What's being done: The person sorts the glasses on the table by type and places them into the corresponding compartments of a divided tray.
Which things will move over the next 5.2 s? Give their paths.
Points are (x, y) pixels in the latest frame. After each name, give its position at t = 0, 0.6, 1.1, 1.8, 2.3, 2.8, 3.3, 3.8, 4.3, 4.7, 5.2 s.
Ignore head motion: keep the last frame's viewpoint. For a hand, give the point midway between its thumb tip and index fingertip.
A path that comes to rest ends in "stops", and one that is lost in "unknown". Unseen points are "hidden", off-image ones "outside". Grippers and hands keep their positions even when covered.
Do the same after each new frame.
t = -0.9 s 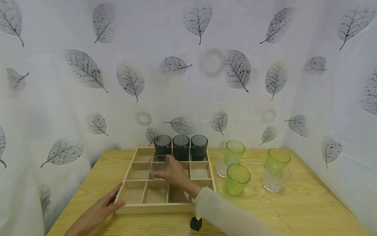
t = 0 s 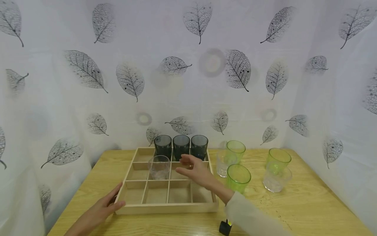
clear glass: (276, 179) (276, 179) (276, 179) (276, 179) (276, 179) (276, 179) (275, 178) (276, 182) (271, 191) (264, 199) (253, 206)
right hand: (178, 163) (208, 164) (238, 162) (278, 170) (293, 171) (288, 171) (280, 171) (281, 176) (275, 184) (266, 192) (255, 198)

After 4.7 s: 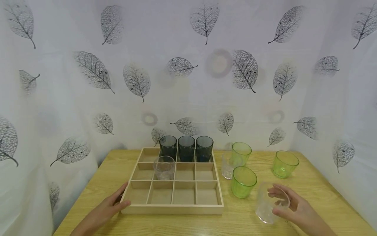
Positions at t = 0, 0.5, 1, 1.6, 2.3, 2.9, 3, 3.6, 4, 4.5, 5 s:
clear glass: (272, 203) (260, 210) (246, 209) (223, 193) (198, 173) (188, 163) (187, 163) (186, 168) stops
right hand: (273, 196) (262, 202) (247, 200) (223, 184) (198, 165) (188, 156) (187, 155) (186, 164) (188, 163) (200, 159) (224, 155)

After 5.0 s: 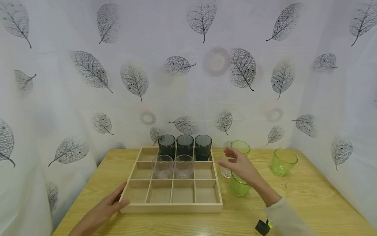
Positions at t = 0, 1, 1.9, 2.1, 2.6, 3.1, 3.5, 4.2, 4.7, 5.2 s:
clear glass: (227, 165) (227, 165) (228, 164) (227, 164) (228, 156) (222, 157) (213, 159) (207, 162) (206, 165) (205, 168)
right hand: (222, 154) (236, 158) (230, 159) (230, 159) (230, 151) (224, 150) (214, 153) (208, 155) (206, 162) (206, 166)

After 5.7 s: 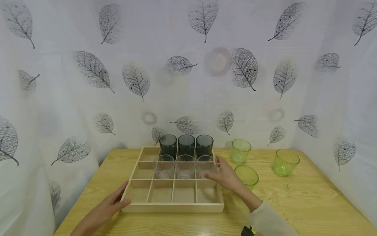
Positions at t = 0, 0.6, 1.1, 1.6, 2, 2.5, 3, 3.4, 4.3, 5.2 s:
green glass: (246, 178) (246, 178) (246, 178) (246, 178) (246, 178) (244, 181) (245, 181) (240, 181) (212, 181) (182, 183)
right hand: (209, 165) (229, 162) (251, 164) (255, 169) (250, 175) (248, 178) (248, 176) (243, 175) (215, 176) (184, 177)

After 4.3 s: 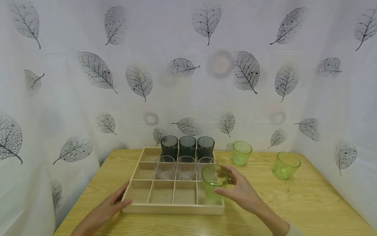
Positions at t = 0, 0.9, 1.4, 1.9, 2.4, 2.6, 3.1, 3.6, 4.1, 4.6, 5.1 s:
green glass: (214, 182) (184, 183) (170, 182) (162, 182) (162, 187) stops
right hand: (217, 177) (185, 177) (171, 176) (162, 178) (161, 186) (164, 188) (171, 184) (196, 179) (221, 172) (250, 168) (279, 171)

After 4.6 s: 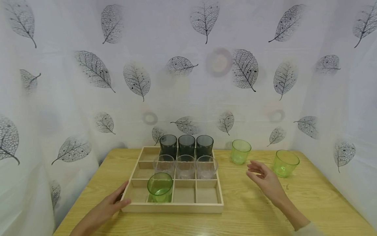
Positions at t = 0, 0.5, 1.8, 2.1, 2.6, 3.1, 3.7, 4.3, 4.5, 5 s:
green glass: (286, 163) (286, 163) (284, 164) (284, 163) (282, 168) (279, 178) (270, 188) (251, 188) (242, 187) (217, 184)
right hand: (248, 166) (278, 169) (289, 158) (289, 158) (285, 162) (281, 171) (271, 182) (251, 182) (242, 180) (217, 178)

